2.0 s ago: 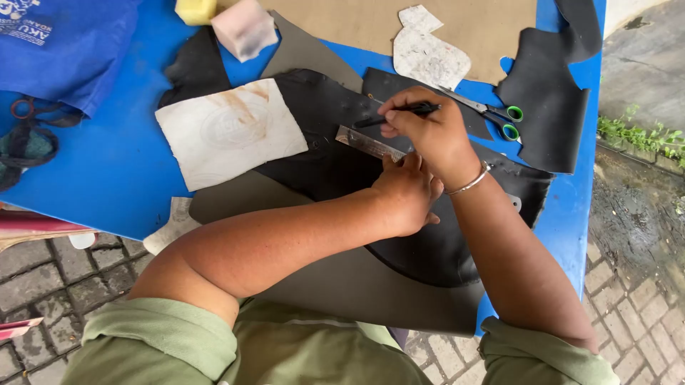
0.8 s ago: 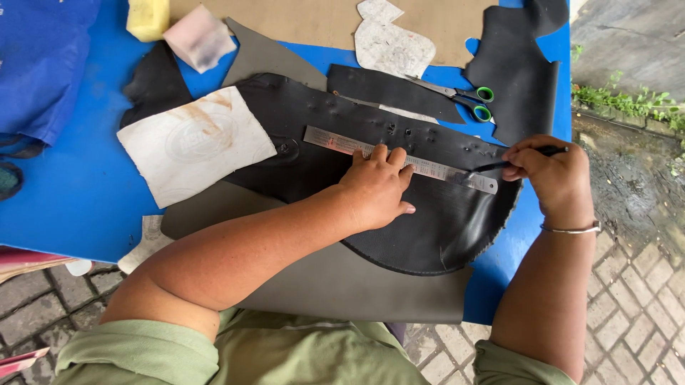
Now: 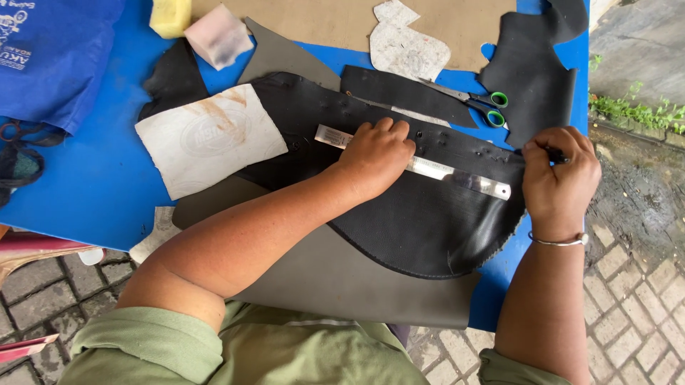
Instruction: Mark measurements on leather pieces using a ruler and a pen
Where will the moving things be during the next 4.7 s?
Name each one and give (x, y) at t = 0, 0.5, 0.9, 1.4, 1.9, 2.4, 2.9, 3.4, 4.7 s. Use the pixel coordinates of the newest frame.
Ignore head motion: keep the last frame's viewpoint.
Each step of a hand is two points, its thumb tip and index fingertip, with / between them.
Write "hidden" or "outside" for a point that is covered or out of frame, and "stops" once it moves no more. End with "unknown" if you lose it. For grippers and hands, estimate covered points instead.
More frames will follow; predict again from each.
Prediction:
steel ruler: (413, 164) (420, 165) (412, 177) (410, 178) (408, 179) (409, 178) (408, 180) (405, 177) (408, 194)
black pen: (544, 154) (544, 151) (547, 148) (431, 133) (374, 132) (456, 159) (486, 174) (523, 178) (445, 157)
left hand: (391, 155)/(398, 157) (403, 158)/(404, 161) (385, 182)/(397, 184) (406, 191)/(396, 188) (405, 226)/(394, 186) (400, 230)/(396, 188) (394, 229)/(392, 188) (401, 218)/(389, 188) (397, 207)/(396, 206)
right hand: (533, 148)/(532, 150) (534, 139)/(531, 146) (535, 138)/(532, 142) (414, 137)/(416, 131) (365, 135)/(364, 128) (449, 161)/(445, 155) (476, 176)/(470, 171) (522, 179)/(509, 181) (430, 158)/(429, 156)

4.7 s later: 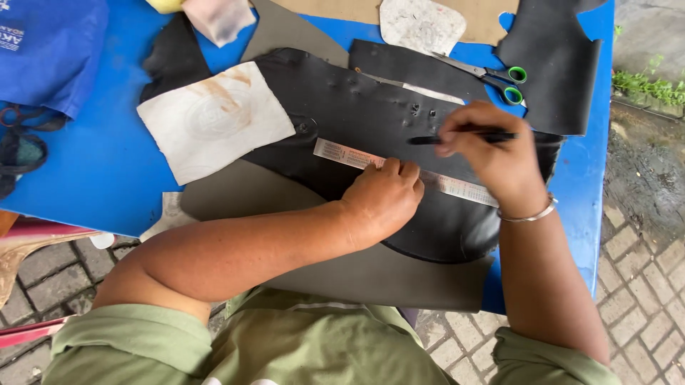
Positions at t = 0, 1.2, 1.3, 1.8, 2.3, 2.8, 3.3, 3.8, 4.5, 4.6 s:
black pen: (460, 138) (486, 168) (504, 173) (560, 196) (537, 175) (455, 142) (356, 131) (349, 135) (449, 160) (473, 169)
left hand: (408, 191)/(406, 189) (409, 217)/(409, 186) (407, 216)/(409, 187) (412, 208)/(401, 194) (392, 171)/(399, 176) (401, 192)/(408, 193) (424, 173)/(423, 188) (427, 188)/(416, 202) (415, 228)/(408, 195) (414, 226)/(407, 197)
right hand: (445, 139)/(444, 137) (478, 169)/(468, 165) (493, 176)/(483, 169) (556, 202)/(539, 190) (525, 177)/(518, 167) (438, 140)/(432, 140) (349, 132)/(340, 132) (339, 141)/(334, 138) (436, 167)/(430, 163) (460, 174)/(453, 171)

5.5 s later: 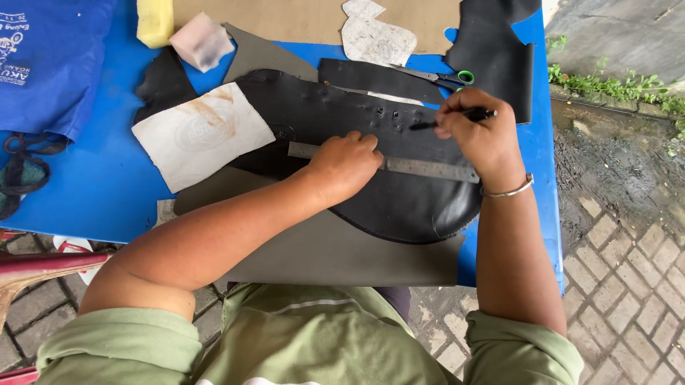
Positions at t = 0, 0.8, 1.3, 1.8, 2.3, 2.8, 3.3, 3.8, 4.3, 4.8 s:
steel ruler: (385, 164) (379, 113) stops
black pen: (453, 120) (452, 106) (460, 97) (425, 83) (332, 72) (422, 96) (449, 104) (477, 116) (501, 117) (391, 84)
left hand: (374, 159)/(363, 162) (372, 107)/(373, 108) (392, 156)/(380, 117) (396, 159)/(382, 118) (389, 162)/(376, 125) (385, 165)/(378, 121) (379, 163)/(376, 122) (380, 161)/(376, 121) (376, 162)/(375, 121) (383, 162)/(378, 119)
right hand: (441, 121)/(435, 117) (438, 104)/(444, 96) (449, 88)/(445, 79) (410, 84)/(415, 83) (325, 74)/(322, 66) (417, 101)/(409, 93) (441, 111)/(434, 102) (469, 120)/(464, 111) (496, 120)/(489, 115) (382, 86)/(378, 78)

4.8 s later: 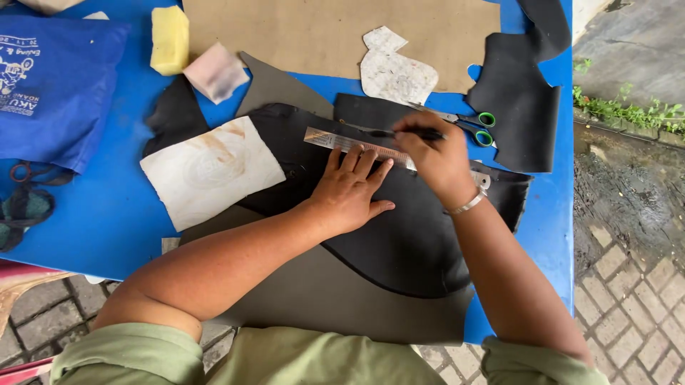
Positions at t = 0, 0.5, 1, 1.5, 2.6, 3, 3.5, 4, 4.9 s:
black pen: (407, 134) (378, 125) (458, 150) (504, 169) (352, 126) (439, 149) (502, 169) (496, 159) (410, 143)
left hand: (392, 206)/(390, 161) (392, 208)/(389, 162) (390, 203)/(388, 162) (386, 205)/(386, 163) (390, 217)/(387, 169) (389, 216)/(386, 170) (386, 216)/(387, 169) (390, 218)/(386, 171) (386, 222)/(384, 174)
right hand: (398, 136)/(394, 127) (368, 124)/(365, 121) (455, 150)/(446, 147) (504, 169)/(496, 165) (341, 123)/(337, 119) (431, 149)/(427, 146) (494, 171)/(487, 166) (494, 161)/(486, 154) (396, 142)/(395, 142)

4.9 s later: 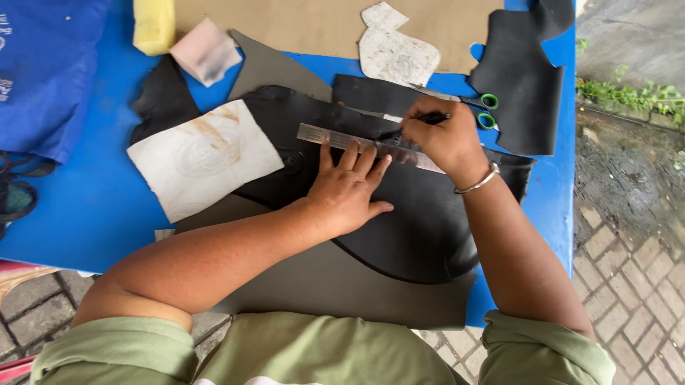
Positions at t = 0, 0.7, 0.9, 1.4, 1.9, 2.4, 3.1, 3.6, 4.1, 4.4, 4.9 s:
steel ruler: (393, 153) (392, 153) (392, 156) (391, 160) (394, 160) (395, 160) (413, 157) (436, 177) (434, 173) stops
black pen: (414, 126) (531, 163) (520, 150) (349, 117) (454, 146) (524, 165) (477, 162) (509, 167) (432, 142) (468, 149) (546, 179)
left hand: (389, 209)/(387, 159) (389, 207)/(386, 159) (390, 210)/(386, 159) (390, 218)/(387, 166) (382, 202)/(374, 163) (382, 179)/(374, 153) (407, 154)/(404, 152) (456, 238)/(445, 184) stops
right hand: (399, 125)/(399, 125) (527, 163)/(520, 161) (517, 158)/(506, 149) (340, 117)/(336, 113) (441, 147)/(437, 143) (504, 160)/(504, 153) (475, 190)/(463, 156) (497, 169)/(497, 151) (423, 144)/(422, 142) (458, 153)/(457, 149) (544, 178)/(537, 181)

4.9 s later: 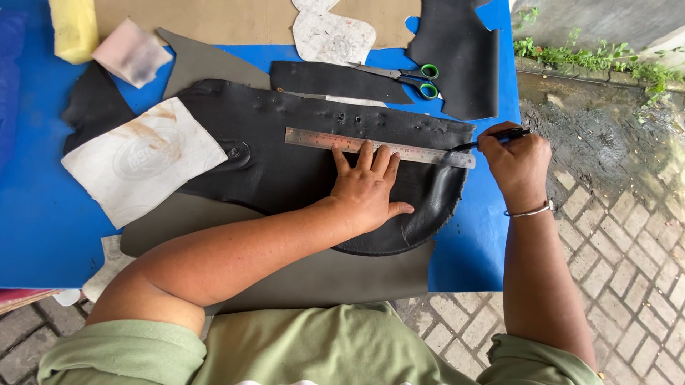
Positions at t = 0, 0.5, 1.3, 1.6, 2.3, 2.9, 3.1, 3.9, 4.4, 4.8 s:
steel ruler: (381, 149) (385, 139) (385, 140) (383, 141) (329, 133) (327, 135) (327, 133) (323, 133) (323, 133) (344, 141)
black pen: (490, 140) (392, 108) (491, 125) (451, 144) (396, 135) (334, 83) (275, 85) (406, 112) (446, 119) (375, 119)
left hand: (412, 209)/(395, 158) (413, 200)/(395, 146) (380, 160)/(382, 146) (361, 139)/(361, 134) (308, 135)/(318, 112) (350, 186)/(336, 140) (349, 187)/(333, 139) (345, 187)/(331, 141) (347, 189)/(333, 144) (360, 196)/(346, 146)
right hand: (489, 140)/(483, 143) (385, 112)/(381, 109) (486, 118)/(478, 117) (427, 156)/(427, 136) (377, 137)/(365, 127) (321, 73)/(313, 73) (263, 81)/(265, 88) (397, 111)/(395, 110) (439, 115)/(436, 115) (361, 117)/(361, 115)

